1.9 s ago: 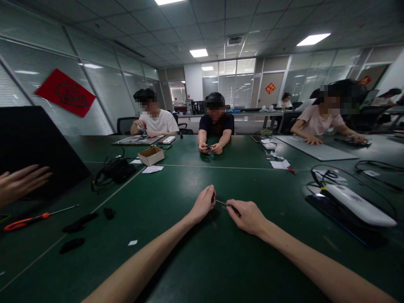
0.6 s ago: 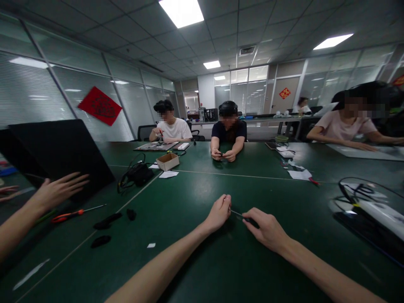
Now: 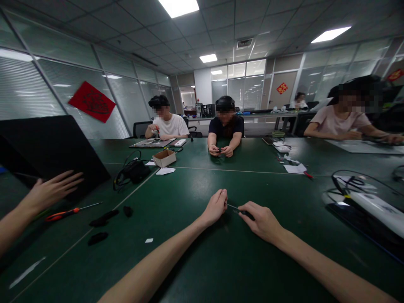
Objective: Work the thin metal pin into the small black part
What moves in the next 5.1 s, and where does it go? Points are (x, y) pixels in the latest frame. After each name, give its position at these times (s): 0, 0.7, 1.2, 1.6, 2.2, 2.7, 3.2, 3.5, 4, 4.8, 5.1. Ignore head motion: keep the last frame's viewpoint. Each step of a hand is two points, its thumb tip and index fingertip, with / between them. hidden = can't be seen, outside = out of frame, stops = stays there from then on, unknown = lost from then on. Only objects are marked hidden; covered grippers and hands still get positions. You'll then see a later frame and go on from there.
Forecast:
right hand: (244, 215)/(239, 210) (244, 215)/(239, 208) (243, 215)/(239, 209) (242, 214)/(241, 210) (243, 211)/(244, 212) (248, 205)/(246, 207) (245, 210)/(244, 209) (245, 212)/(243, 210) stops

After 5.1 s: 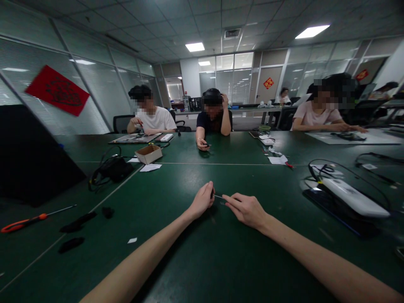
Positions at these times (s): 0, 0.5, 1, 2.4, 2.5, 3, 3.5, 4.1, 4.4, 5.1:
small black part: (212, 194) (212, 192) (211, 193) (214, 190) (213, 191) (211, 191) (218, 198) stops
thin metal pin tool with dark green handle: (227, 199) (227, 198) (232, 191) (233, 197) (232, 200) (225, 219) stops
left hand: (212, 183)/(215, 192) (212, 181)/(215, 190) (211, 183)/(214, 192) (222, 190)/(218, 195) (222, 191)/(218, 196) (220, 193)/(218, 196) (226, 204)/(223, 203) stops
right hand: (231, 206)/(224, 196) (231, 205)/(224, 194) (233, 196)/(229, 189) (232, 201)/(227, 191) (232, 204)/(225, 192) (230, 212)/(222, 201) (258, 197)/(257, 193) (316, 213)/(329, 209) (318, 212)/(329, 208) (320, 210)/(334, 206)

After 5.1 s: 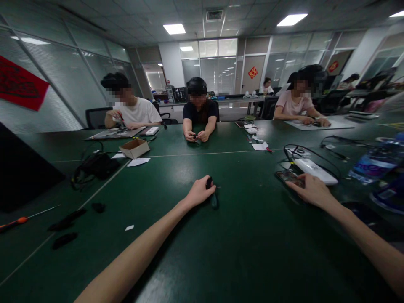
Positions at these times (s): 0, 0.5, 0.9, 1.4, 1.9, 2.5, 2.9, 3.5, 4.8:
small black part: (209, 183) (209, 183) (209, 183) (209, 183) (209, 183) (200, 175) (200, 177) stops
thin metal pin tool with dark green handle: (214, 199) (214, 199) (214, 199) (214, 199) (214, 199) (213, 190) (216, 179) (217, 185) (217, 184)
left hand: (215, 186)/(213, 187) (216, 186)/(213, 187) (215, 186)/(213, 187) (215, 186)/(213, 187) (216, 186)/(214, 187) (207, 174)/(206, 180) (199, 168)/(203, 178) (200, 169)/(204, 178) (204, 171)/(208, 178)
right hand: (290, 183)/(301, 179) (310, 194)/(304, 180) (304, 182)/(308, 178) (305, 183)/(307, 177) (273, 191)/(271, 185) (209, 197)/(210, 191) (223, 188)/(222, 187) (220, 189)/(219, 185) (217, 187)/(217, 183)

